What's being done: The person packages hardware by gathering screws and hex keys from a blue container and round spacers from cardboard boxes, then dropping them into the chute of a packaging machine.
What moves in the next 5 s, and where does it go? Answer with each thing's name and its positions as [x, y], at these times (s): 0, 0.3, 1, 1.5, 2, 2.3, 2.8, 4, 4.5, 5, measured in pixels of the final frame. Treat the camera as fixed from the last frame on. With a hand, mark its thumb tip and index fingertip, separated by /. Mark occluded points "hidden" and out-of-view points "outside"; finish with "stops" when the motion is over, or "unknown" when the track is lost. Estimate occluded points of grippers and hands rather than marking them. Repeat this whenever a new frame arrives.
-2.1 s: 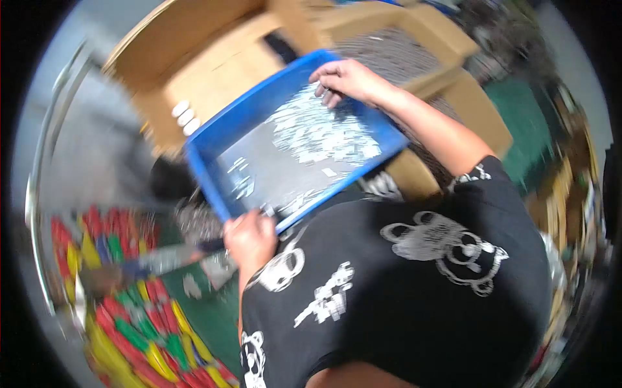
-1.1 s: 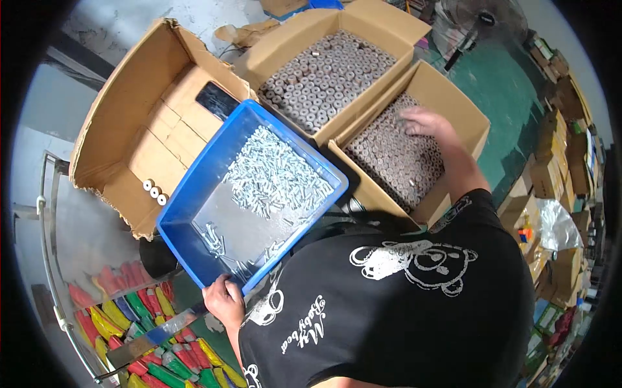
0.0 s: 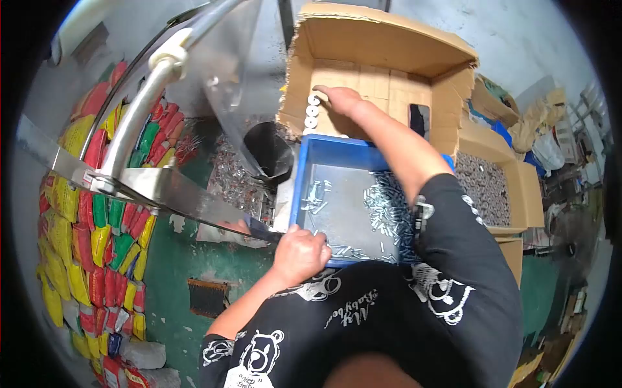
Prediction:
bunch of silver screws and hex key: hidden hidden hidden hidden [397, 183] [353, 174] hidden [318, 156] hidden hidden
left hand: [323, 246]/[318, 247] [322, 248]/[315, 250] [322, 247]/[318, 245] [324, 244]/[325, 241] [323, 246]/[323, 243] [322, 245]/[321, 243] [324, 252]/[317, 250] [324, 247]/[318, 249] [326, 246]/[324, 243] [319, 240]/[320, 234]
right hand: [328, 103]/[315, 88] [320, 107]/[314, 100] [343, 172]/[336, 160] [394, 206]/[390, 197] [395, 186]/[398, 186] [350, 171]/[348, 177] [325, 184]/[327, 179] [317, 162]/[323, 158] [396, 169]/[388, 164] [474, 273]/[473, 276]

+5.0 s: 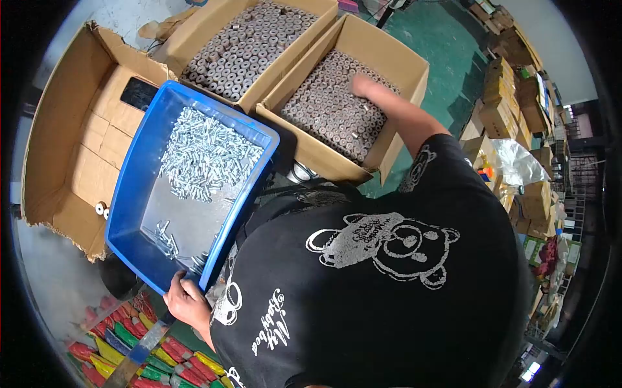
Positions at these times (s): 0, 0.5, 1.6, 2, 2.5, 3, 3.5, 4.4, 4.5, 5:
bunch of gray-brown spacers: hidden hidden [242, 37] [95, 132] [81, 178] [75, 217] [102, 263] hidden hidden hidden
right hand: [349, 85]/[352, 87] [349, 88]/[350, 90] [240, 37]/[241, 43] [94, 144]/[89, 143] [102, 199]/[96, 207] [80, 222]/[72, 218] [110, 270]/[97, 262] [177, 160]/[174, 161] [170, 161]/[165, 161] [168, 233]/[169, 229]

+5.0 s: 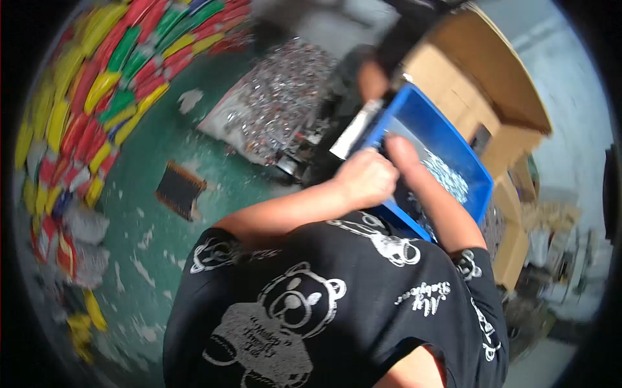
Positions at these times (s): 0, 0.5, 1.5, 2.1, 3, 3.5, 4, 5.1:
bunch of gray-brown spacers: hidden hidden hidden hidden hidden [482, 114] [425, 66] hidden
right hand: [387, 147]/[387, 147] [396, 106]/[394, 113] [446, 289]/[442, 291] [433, 293]/[432, 293] [475, 240]/[473, 241] [478, 114]/[474, 109] [419, 71]/[420, 57] [431, 181]/[427, 177]

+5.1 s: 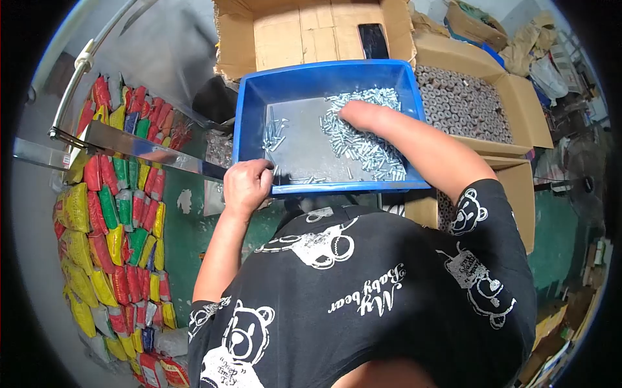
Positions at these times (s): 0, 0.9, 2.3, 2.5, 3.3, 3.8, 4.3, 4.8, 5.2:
bunch of gray-brown spacers: hidden hidden hidden hidden hidden hidden [282, 44] [272, 50] [265, 55]
right hand: [349, 121]/[345, 120] [281, 122]/[282, 119] [495, 163]/[491, 166] [472, 208]/[471, 211] [472, 214]/[470, 218] [479, 127]/[479, 130] [279, 51]/[279, 48] [281, 77]/[277, 75] [263, 55]/[264, 51]

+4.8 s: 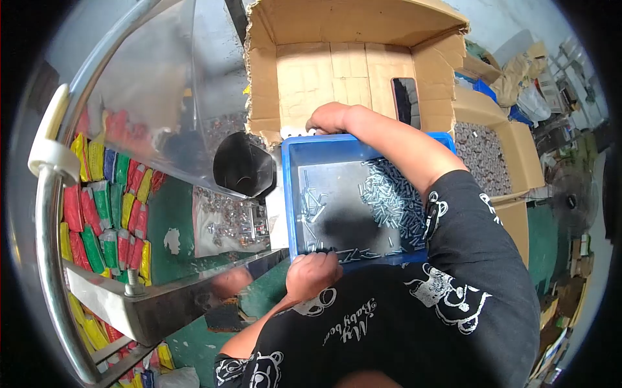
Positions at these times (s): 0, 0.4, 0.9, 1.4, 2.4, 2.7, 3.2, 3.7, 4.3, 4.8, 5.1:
bunch of gray-brown spacers: [316, 108] [304, 111] [262, 158] hidden hidden hidden hidden hidden hidden hidden hidden
bunch of silver screws and hex key: hidden hidden hidden hidden hidden hidden hidden hidden [312, 180] [313, 173] [242, 163]
right hand: [318, 137]/[310, 132] [304, 111]/[302, 105] [265, 167]/[261, 153] [386, 190]/[380, 184] [322, 197]/[323, 193] [318, 194]/[323, 191] [323, 180]/[322, 175] [310, 189]/[312, 183] [304, 187]/[312, 189] [313, 178]/[317, 174] [246, 170]/[254, 166]

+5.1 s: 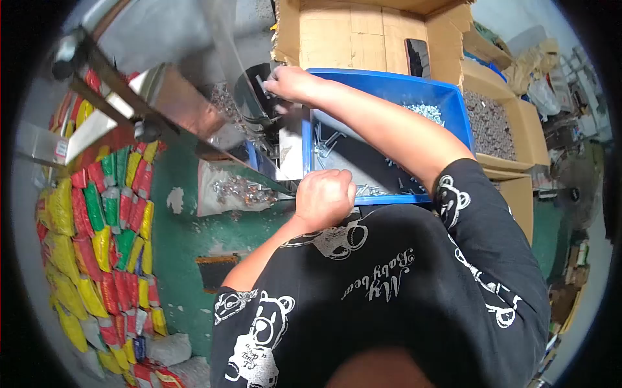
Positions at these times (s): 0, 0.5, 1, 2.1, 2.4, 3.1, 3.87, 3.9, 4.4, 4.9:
bunch of gray-brown spacers: hidden hidden hidden hidden [463, 76] [401, 72] [302, 84] [302, 84] hidden hidden
left hand: [350, 185]/[344, 188] [346, 182]/[348, 175] [339, 179]/[340, 174] [344, 182]/[347, 174] [348, 181]/[348, 174] [344, 188]/[346, 174] [347, 182]/[343, 184] [347, 182]/[343, 183] [345, 179]/[345, 175] [346, 180]/[345, 177]
right hand: [267, 90]/[274, 90] [499, 147]/[493, 144] [470, 220]/[470, 221] [473, 147]/[478, 147] [457, 64]/[454, 70] [367, 80]/[357, 75] [308, 91]/[301, 81] [325, 97]/[316, 88] [399, 138]/[395, 138] [403, 130]/[399, 131]

